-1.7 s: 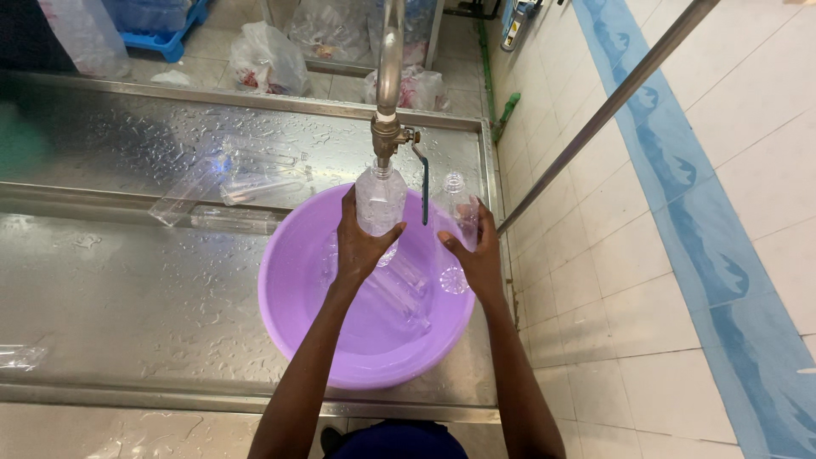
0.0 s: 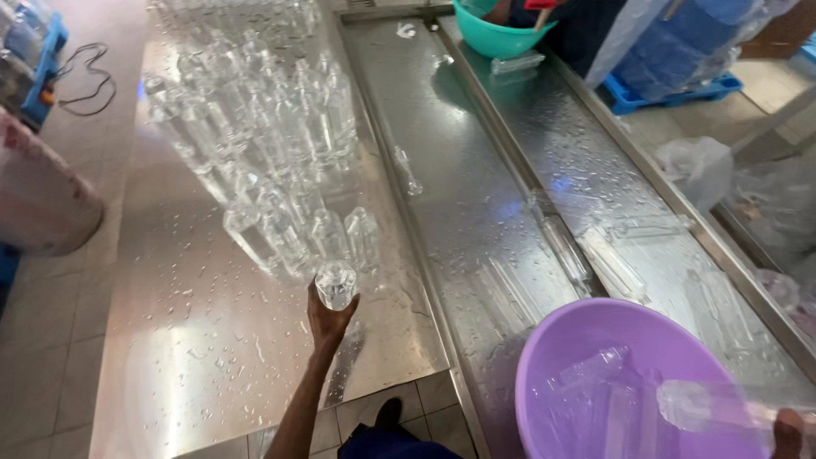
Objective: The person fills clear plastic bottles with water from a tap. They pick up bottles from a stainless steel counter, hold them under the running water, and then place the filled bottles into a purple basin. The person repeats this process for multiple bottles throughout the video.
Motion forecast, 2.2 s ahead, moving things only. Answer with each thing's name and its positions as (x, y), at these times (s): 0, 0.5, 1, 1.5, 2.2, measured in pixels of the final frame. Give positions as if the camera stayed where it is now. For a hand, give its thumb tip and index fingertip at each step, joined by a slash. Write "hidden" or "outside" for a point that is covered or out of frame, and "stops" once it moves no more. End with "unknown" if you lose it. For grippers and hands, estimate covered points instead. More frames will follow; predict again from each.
clear plastic bottle: (335, 286) (267, 277) (265, 258) (289, 268) hidden
clear plastic bottle: (729, 408) (742, 416) (755, 424) (768, 432) (771, 422)
left hand: (362, 302)/(321, 278) (298, 284)/(250, 276) (299, 265)/(228, 255) (515, 352)/(483, 303) outside/(752, 391)

